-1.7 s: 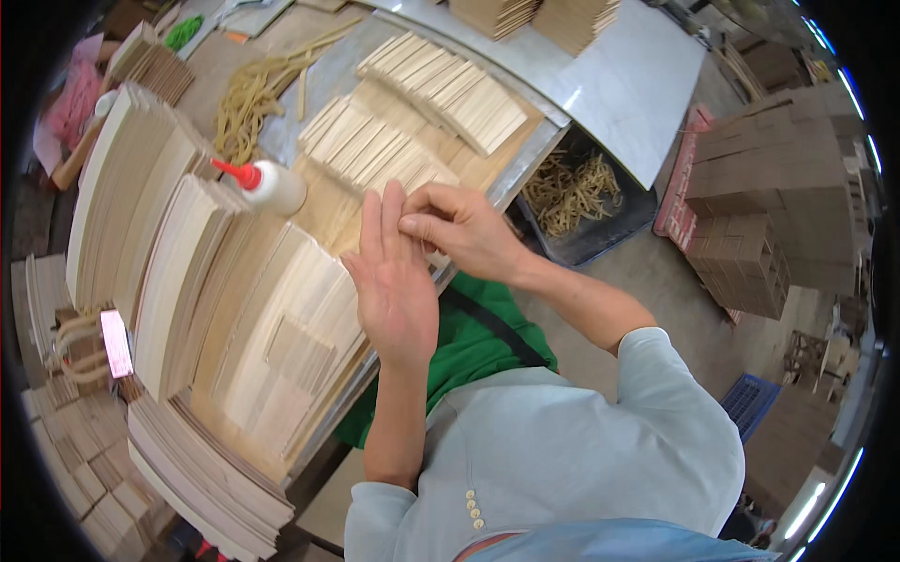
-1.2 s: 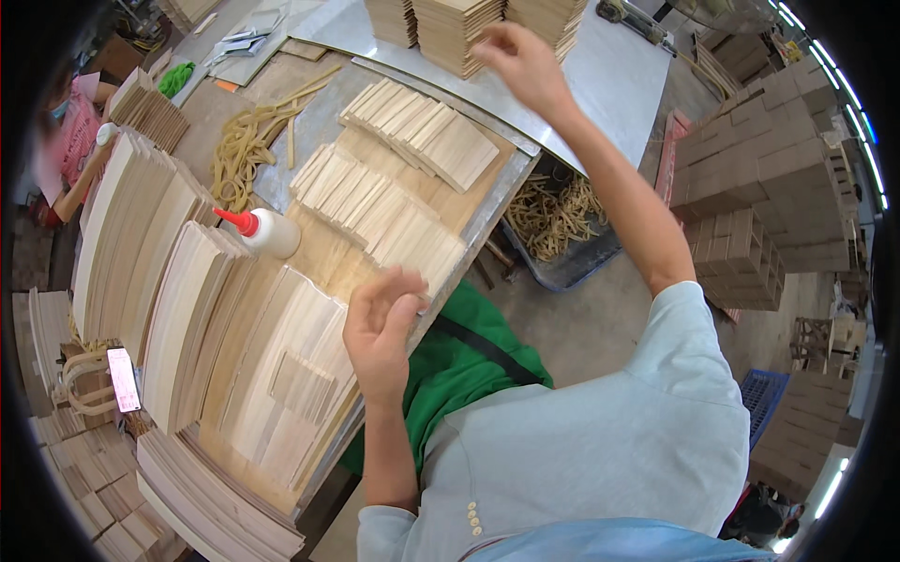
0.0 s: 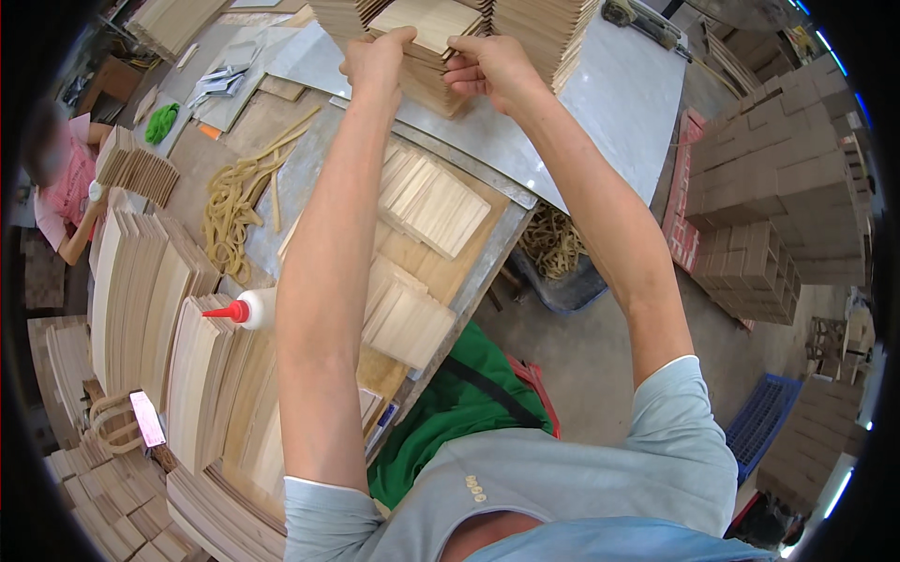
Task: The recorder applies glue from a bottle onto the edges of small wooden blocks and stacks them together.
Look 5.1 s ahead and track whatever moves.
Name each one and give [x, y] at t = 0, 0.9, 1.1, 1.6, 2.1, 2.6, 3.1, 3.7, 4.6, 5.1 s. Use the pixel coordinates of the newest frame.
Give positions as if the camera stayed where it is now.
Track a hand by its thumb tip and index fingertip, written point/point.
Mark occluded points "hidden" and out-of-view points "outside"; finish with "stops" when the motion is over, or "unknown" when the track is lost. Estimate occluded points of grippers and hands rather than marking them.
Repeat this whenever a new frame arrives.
small stack of square wooden blocks: [426, 25] [450, 56] [464, 167] [481, 234] [491, 245] [472, 235] [463, 237] [473, 229] [485, 236] [502, 247]
left hand: [411, 30]/[393, 39] [473, 75]/[397, 44] [469, 193]/[399, 163] [506, 273]/[447, 240] [481, 272]/[446, 229] [483, 272]/[439, 244] [486, 268]/[427, 244] unknown
right hand: [447, 38]/[449, 53] [477, 96]/[500, 46] [519, 167]/[516, 129] [517, 226]/[512, 197] [531, 227]/[528, 183] [506, 219]/[500, 184] [498, 221]/[492, 189] [503, 217]/[497, 187] [513, 219]/[511, 191] [529, 234]/[530, 203]

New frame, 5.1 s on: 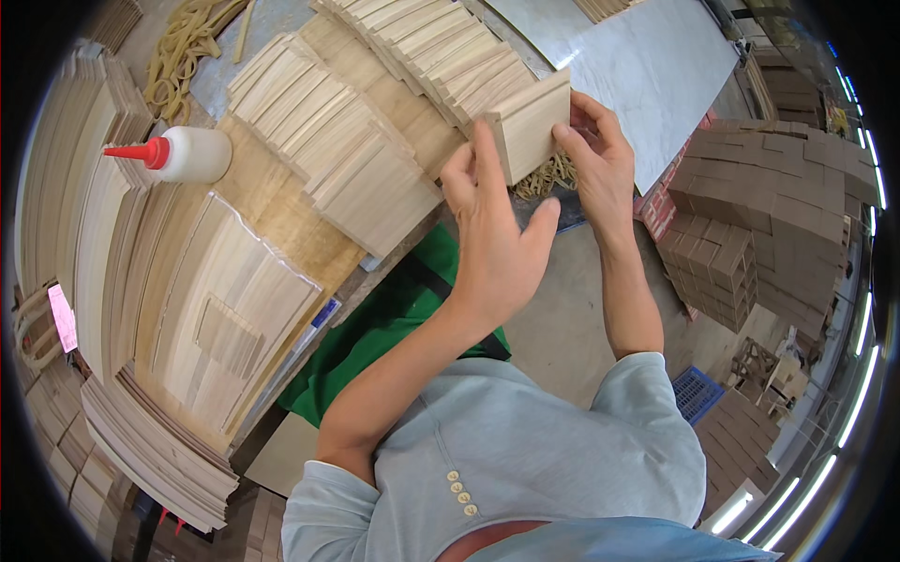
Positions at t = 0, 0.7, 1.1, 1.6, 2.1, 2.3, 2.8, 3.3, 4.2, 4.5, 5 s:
white glue bottle with red nozzle: [193, 155] [193, 155] [193, 155] [193, 155] [193, 155] [193, 155] [193, 155] [186, 130] [310, 187] [346, 106] outside
small stack of square wooden blocks: [532, 126] [594, 142] [587, 140] [519, 175] [400, 203] [392, 188] [394, 184] [394, 194] stops
left hand: [543, 208]/[472, 128] [514, 157]/[512, 87] [503, 149]/[512, 86] [416, 206]/[393, 149] [401, 265]/[406, 239] [424, 249]/[424, 209] [429, 239]/[423, 198] [431, 234]/[429, 193] [371, 209]/[323, 98] [414, 129]/[336, 54] [424, 243]/[422, 198]
right hand: [559, 127]/[567, 96] [627, 152]/[624, 131] [620, 148]/[619, 129] [559, 165]/[559, 141] [428, 188]/[436, 164] [430, 186]/[440, 161] [226, 152]/[199, 91] [191, 150]/[181, 85] [318, 216]/[289, 8] [456, 108]/[407, 42] outside

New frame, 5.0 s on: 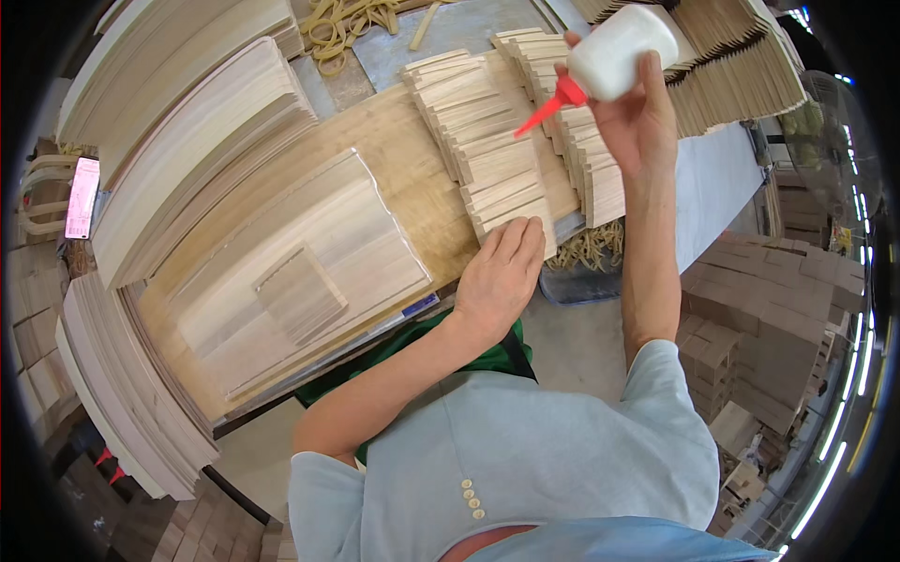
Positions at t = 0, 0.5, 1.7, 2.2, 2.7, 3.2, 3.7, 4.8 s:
white glue bottle with red nozzle: [616, 56] outside [485, 18] [508, 12] [548, 10] [489, 44] [527, 13] [547, 22]
left hand: [524, 269]/[538, 233] [530, 269]/[544, 240] [532, 267]/[545, 240] [530, 266]/[543, 241] [527, 266]/[541, 241] [516, 247]/[531, 156] [510, 257]/[523, 155] [509, 260]/[523, 156]
right hand: [661, 52]/[614, 22] outside [484, 15]/outside [506, 12]/outside [545, 12]/outside [596, 6]/outside outside [538, 24]/outside

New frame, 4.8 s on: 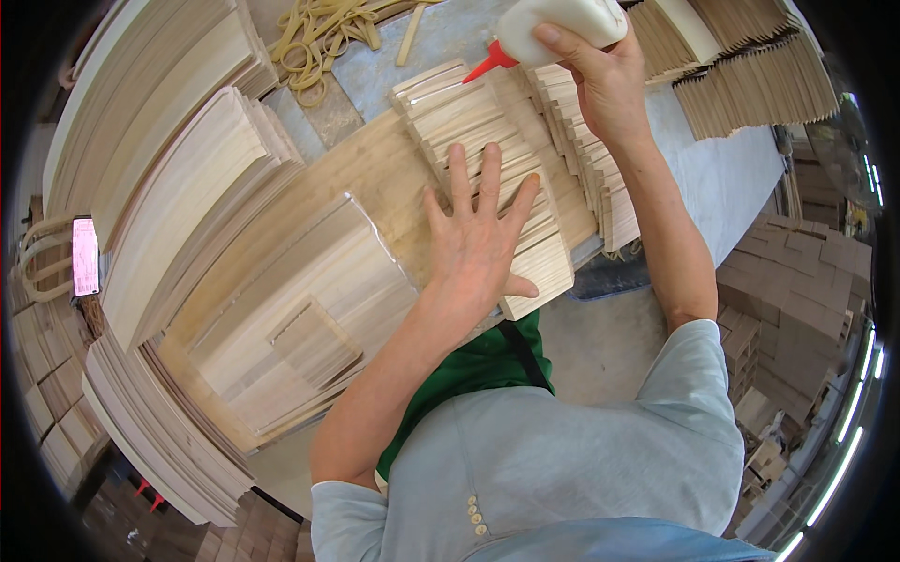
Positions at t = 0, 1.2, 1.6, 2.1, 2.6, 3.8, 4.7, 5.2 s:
white glue bottle with red nozzle: [553, 27] [539, 58] [608, 57] [576, 86] [554, 96] [567, 132] [601, 149] [595, 149]
left hand: [524, 289]/[534, 181] [523, 283]/[535, 175] [522, 281]/[532, 174] [527, 286]/[551, 232] [529, 300]/[543, 271] [511, 288]/[539, 264] stops
right hand: [542, 28]/outside [532, 64]/[546, 29] [595, 62]/[620, 22] [575, 96]/[580, 66] [545, 110]/[570, 70] [556, 148]/[584, 101] [591, 162]/[618, 120] [576, 168]/[618, 119]

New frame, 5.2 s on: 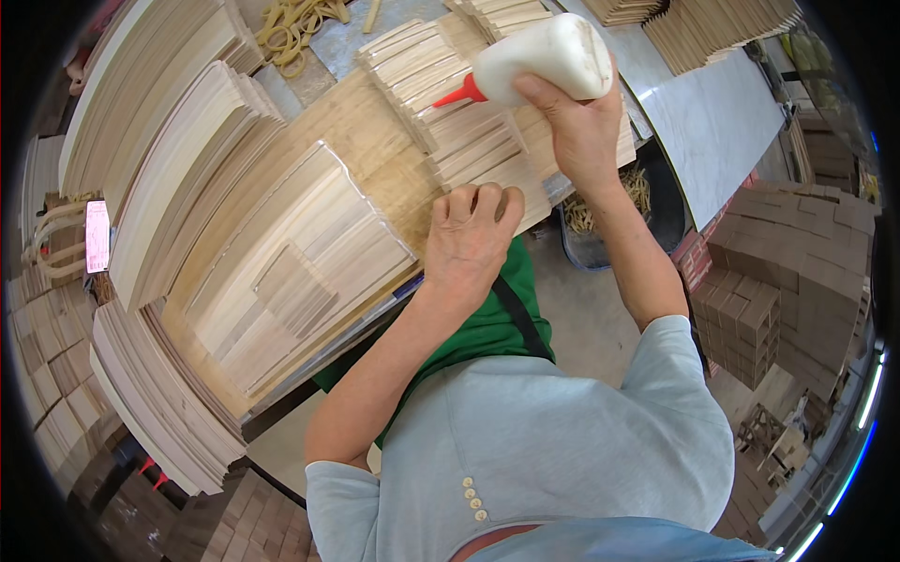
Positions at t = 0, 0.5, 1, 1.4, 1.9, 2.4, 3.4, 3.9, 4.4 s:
white glue bottle with red nozzle: [536, 63] [603, 61] [539, 84] [600, 72] [558, 120] [557, 124] [581, 146] [601, 125] [577, 128]
right hand: [516, 79]/[557, 35] [594, 70]/[616, 35] [520, 101]/[558, 55] [583, 85]/[624, 48] [541, 139]/[576, 86] [532, 149]/[570, 88] [573, 160]/[590, 105] [602, 139]/[614, 94] [568, 146]/[590, 95]

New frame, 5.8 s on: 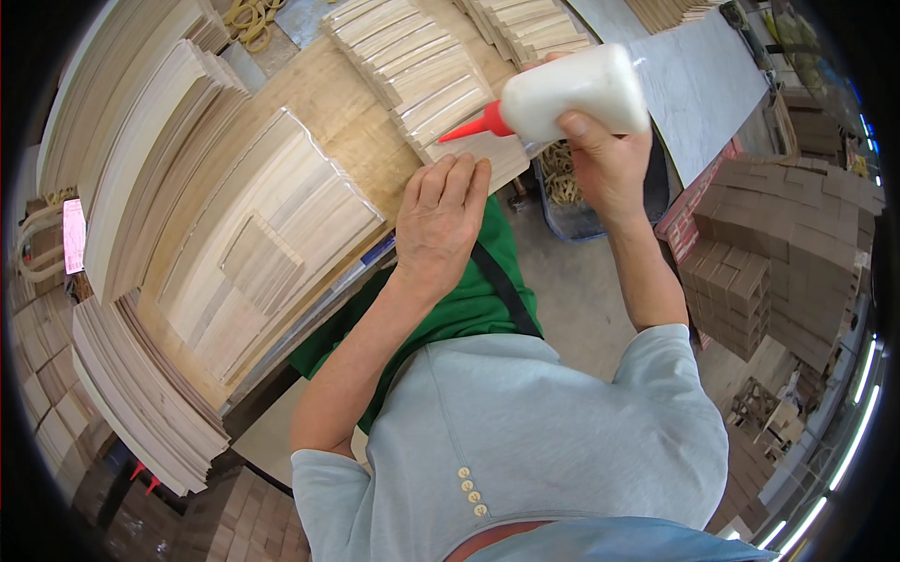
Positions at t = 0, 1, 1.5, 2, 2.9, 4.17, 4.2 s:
white glue bottle with red nozzle: [567, 97] [653, 94] [694, 132] [710, 59] outside outside outside
small stack of square wooden blocks: [480, 148] [474, 142] [433, 83] [418, 82] stops
row of overlapping wooden blocks: [419, 73] [417, 73] [388, 42] stops
left hand: [467, 201]/[483, 165] [466, 201]/[481, 164] [427, 140]/[430, 93] [581, 167]/[593, 104] [578, 122]/[583, 65] stops
right hand: [553, 114]/[578, 60] [661, 100]/[667, 69] [717, 140]/[701, 113] [728, 63]/[714, 42] outside outside outside

